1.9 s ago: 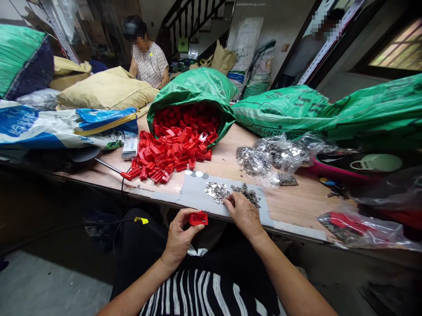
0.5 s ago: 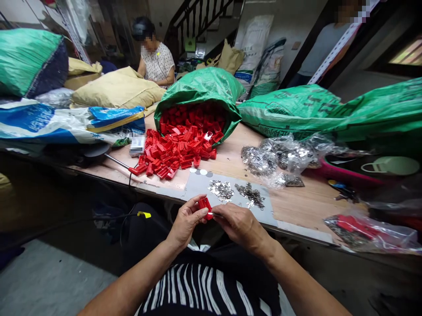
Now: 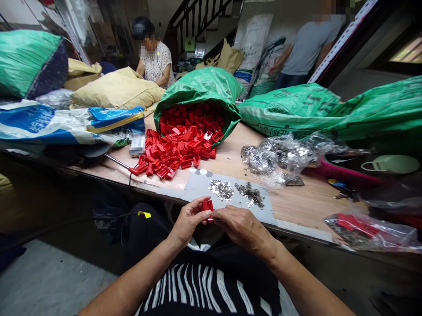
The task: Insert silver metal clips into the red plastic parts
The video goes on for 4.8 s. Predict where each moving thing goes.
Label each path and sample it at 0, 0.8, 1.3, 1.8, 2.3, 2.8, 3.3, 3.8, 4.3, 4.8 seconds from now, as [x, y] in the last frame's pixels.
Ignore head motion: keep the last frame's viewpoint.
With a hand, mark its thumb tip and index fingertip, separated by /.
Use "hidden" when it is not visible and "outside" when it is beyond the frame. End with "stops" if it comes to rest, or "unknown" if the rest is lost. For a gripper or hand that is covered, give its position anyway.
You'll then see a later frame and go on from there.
red plastic part: [208, 208] [203, 206] [202, 199] [202, 198] [201, 200] [198, 205] [199, 207] [198, 220] hidden hidden
small yellow-handled metal tool: [217, 209] [216, 208] [212, 204] [211, 204] [210, 204] [209, 210] hidden hidden hidden hidden
left hand: [211, 211]/[211, 197] [209, 212]/[207, 195] [206, 205]/[209, 192] [206, 205]/[209, 194] [205, 205]/[207, 196] [195, 198]/[195, 202] [195, 201]/[200, 201] [196, 214]/[196, 216] [189, 224]/[186, 219] [189, 222]/[187, 219]
right hand: [216, 220]/[209, 220] [222, 208]/[215, 203] [215, 205]/[211, 204] [214, 205]/[209, 205] [212, 205]/[208, 204] [210, 212]/[203, 200] [209, 208]/[201, 202] [202, 202]/[197, 199] [182, 177]/[175, 165] [181, 175]/[173, 170]

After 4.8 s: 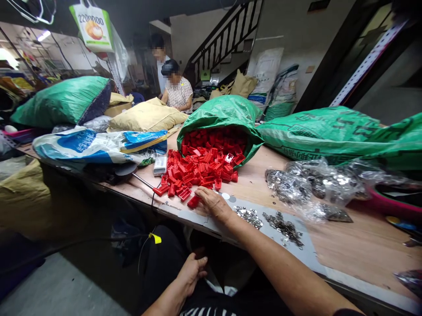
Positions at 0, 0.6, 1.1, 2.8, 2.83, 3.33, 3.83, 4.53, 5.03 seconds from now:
red plastic part: hidden [216, 236] [227, 252] [229, 242] [229, 243] [227, 245] [231, 252] [233, 255] [233, 258]
small yellow-handled metal tool: hidden [230, 234] [299, 257] hidden hidden [249, 249] [248, 254] [250, 258] [250, 258]
silver metal clip: hidden hidden hidden hidden hidden [239, 245] [241, 254] hidden hidden
left hand: [209, 256]/[205, 250] [224, 244]/[215, 225] [232, 260]/[225, 243] [240, 252]/[230, 236] [240, 252]/[230, 236] [235, 252]/[230, 236] [235, 257]/[236, 242] [239, 261]/[237, 246] [240, 265]/[239, 249]
right hand: [202, 199]/[193, 193] [225, 233]/[220, 229] [286, 248]/[281, 242] unknown

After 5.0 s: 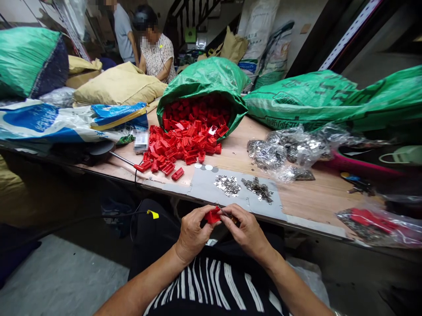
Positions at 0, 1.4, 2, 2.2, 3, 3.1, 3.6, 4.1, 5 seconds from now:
red plastic part: [212, 216] [215, 220] [202, 205] [203, 204] [213, 202] [213, 203] [214, 205] [206, 192] [208, 193]
small yellow-handled metal tool: [227, 214] [232, 222] hidden hidden [229, 202] [229, 205] [231, 202] [222, 198] [218, 199]
left hand: [218, 220]/[217, 208] [219, 225]/[217, 213] [205, 207]/[201, 192] [206, 207]/[202, 192] [215, 203]/[213, 189] [216, 204]/[215, 190] [219, 210]/[214, 195] [212, 198]/[214, 187] [212, 199]/[215, 188]
right hand: [224, 215]/[219, 216] [225, 222]/[227, 219] [230, 191]/[229, 192] [233, 189]/[232, 190] [221, 207]/[220, 212] [221, 210]/[221, 215] [224, 208]/[221, 202] [221, 200]/[216, 197] [221, 199]/[216, 200]

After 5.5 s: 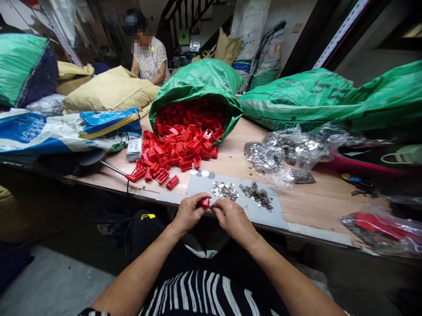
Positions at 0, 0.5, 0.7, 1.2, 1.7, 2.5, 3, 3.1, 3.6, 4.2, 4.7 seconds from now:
red plastic part: [205, 203] [199, 207] [205, 212] [208, 219] [198, 226] hidden hidden hidden hidden hidden hidden
red plastic part: [172, 183] [172, 183] [172, 183] [172, 183] [172, 183] [172, 183] [175, 184] [176, 185] [207, 210] [211, 216] [207, 223]
small yellow-handled metal tool: [213, 208] [219, 215] [218, 217] hidden hidden [266, 215] [269, 215] [270, 215] [273, 214] [234, 217] [227, 214]
silver metal clip: hidden hidden hidden hidden hidden hidden hidden hidden [258, 207] [220, 216] [219, 218]
left hand: [208, 208]/[212, 197] [207, 207]/[203, 202] [202, 205]/[200, 210] [204, 209]/[207, 211] [204, 220]/[201, 222] [175, 191]/[168, 178] [174, 188]/[173, 185] [177, 190]/[176, 189] [210, 218]/[204, 217] [215, 222]/[211, 205] [204, 211]/[215, 207]
right hand: [216, 208]/[212, 210] [223, 215]/[217, 210] [218, 219]/[211, 205] [219, 215]/[209, 213] [223, 212]/[217, 209] [256, 209]/[253, 208] [263, 205]/[260, 204] [266, 205]/[263, 205] [260, 207]/[261, 208] [224, 218]/[224, 218] [221, 216]/[220, 215]

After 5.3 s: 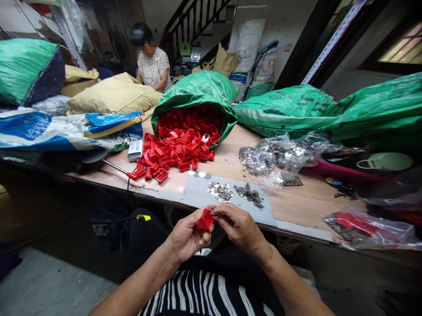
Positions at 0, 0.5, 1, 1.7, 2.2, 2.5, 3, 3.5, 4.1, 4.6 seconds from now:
red plastic part: [205, 220] [204, 221] [209, 227] [209, 218] [212, 223] [213, 225] [209, 221] [202, 215] stops
small yellow-handled metal tool: [218, 215] [222, 213] [225, 215] [228, 215] [226, 218] [226, 218] [233, 218] hidden hidden hidden
left hand: [203, 211]/[214, 208] [202, 211]/[210, 207] [208, 214]/[214, 212] [214, 224]/[215, 212] [216, 227]/[218, 216] [218, 231]/[218, 219] [211, 227]/[210, 213] [205, 219]/[202, 201] stops
right hand: [217, 216]/[211, 215] [219, 214]/[214, 214] [214, 219]/[219, 219] [217, 214]/[222, 216] [216, 218]/[221, 218] [219, 222]/[222, 220] [223, 217]/[224, 216] [232, 202]/[231, 204] [233, 199]/[232, 202] [239, 202]/[237, 202]

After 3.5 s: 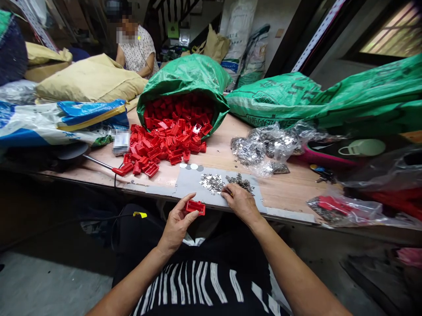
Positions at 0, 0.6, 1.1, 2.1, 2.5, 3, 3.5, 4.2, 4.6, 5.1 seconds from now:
red plastic part: [195, 207] [196, 208] [196, 209] [198, 209] [198, 205] [199, 207] [192, 197] [193, 195] [193, 196] [190, 202]
small yellow-handled metal tool: hidden hidden hidden [215, 200] [213, 198] [216, 201] [207, 200] [202, 200] [200, 201] [203, 204]
silver metal clip: hidden hidden [228, 193] [204, 200] [206, 201] hidden hidden hidden hidden hidden
left hand: [198, 211]/[195, 193] [198, 212]/[195, 194] [200, 211]/[196, 195] [207, 213]/[202, 203] [205, 210]/[199, 199] [205, 211]/[202, 200] [196, 200]/[200, 189] [197, 202]/[201, 190] [198, 202]/[200, 192] [190, 197]/[187, 201]
right hand: [224, 192]/[223, 194] [225, 189]/[225, 192] [231, 192]/[229, 191] [206, 201]/[205, 198] [207, 198]/[207, 199] [207, 201]/[209, 201] [209, 201]/[204, 197] [207, 202]/[201, 202] [204, 202]/[200, 202] [205, 205]/[198, 195]

